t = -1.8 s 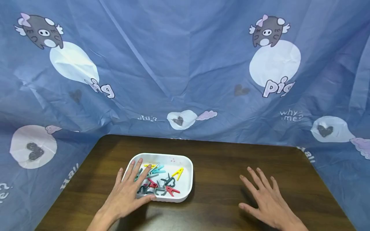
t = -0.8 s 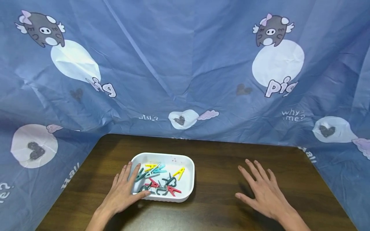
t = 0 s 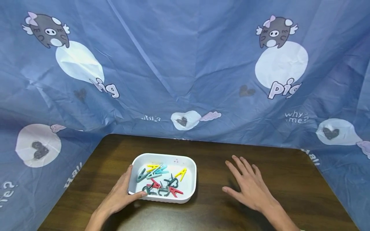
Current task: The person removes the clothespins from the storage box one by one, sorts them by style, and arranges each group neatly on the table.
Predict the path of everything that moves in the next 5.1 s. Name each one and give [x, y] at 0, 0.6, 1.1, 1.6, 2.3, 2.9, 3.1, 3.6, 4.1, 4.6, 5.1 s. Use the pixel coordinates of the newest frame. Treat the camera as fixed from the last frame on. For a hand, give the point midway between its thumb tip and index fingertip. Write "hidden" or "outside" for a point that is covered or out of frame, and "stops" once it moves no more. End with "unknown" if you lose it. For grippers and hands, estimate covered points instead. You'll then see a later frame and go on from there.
right hand: [220, 171] [200, 168] [189, 168] [183, 169] [175, 171] [172, 172] [172, 172] [171, 173] [171, 174] stops

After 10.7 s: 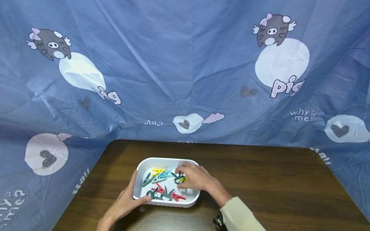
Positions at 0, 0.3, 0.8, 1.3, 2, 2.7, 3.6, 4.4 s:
dark green ring-shaped clip: [179, 179] [182, 177] [189, 174] [196, 171] [209, 168] [216, 169] [214, 172] [213, 172]
right hand: [175, 177] [178, 175] [184, 172] [191, 169] [203, 167] [211, 168] [209, 171] [208, 171]

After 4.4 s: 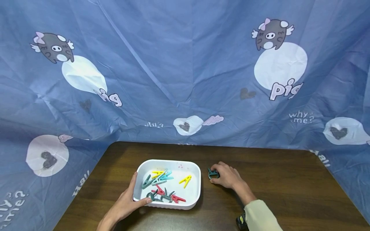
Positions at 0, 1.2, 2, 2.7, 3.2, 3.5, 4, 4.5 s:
right hand: [208, 173] [207, 172] [208, 171] [210, 167] [206, 163] [201, 163] [191, 166] [182, 170]

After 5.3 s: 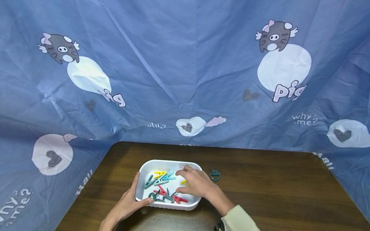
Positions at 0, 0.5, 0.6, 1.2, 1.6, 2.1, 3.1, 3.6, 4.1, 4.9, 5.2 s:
gray-green ring-shaped clip: [169, 198] [169, 198] [169, 198] [169, 198] [169, 198] [169, 198] [168, 197] [169, 197] [169, 195] [170, 193] [171, 191]
right hand: [175, 179] [171, 184] [170, 185] [168, 188] [168, 191] [167, 192] [166, 194] [166, 194] [167, 193] [168, 190] [168, 187]

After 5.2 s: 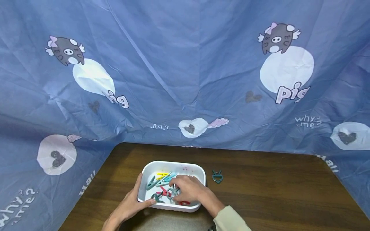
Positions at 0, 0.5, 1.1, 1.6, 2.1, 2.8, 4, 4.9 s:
gray-green ring-shaped clip: [173, 192] [175, 189] [180, 185] [186, 181] [197, 176] [213, 173] [229, 175] [231, 178]
right hand: [170, 188] [173, 185] [177, 181] [182, 178] [193, 174] [209, 171] [225, 173] [226, 177]

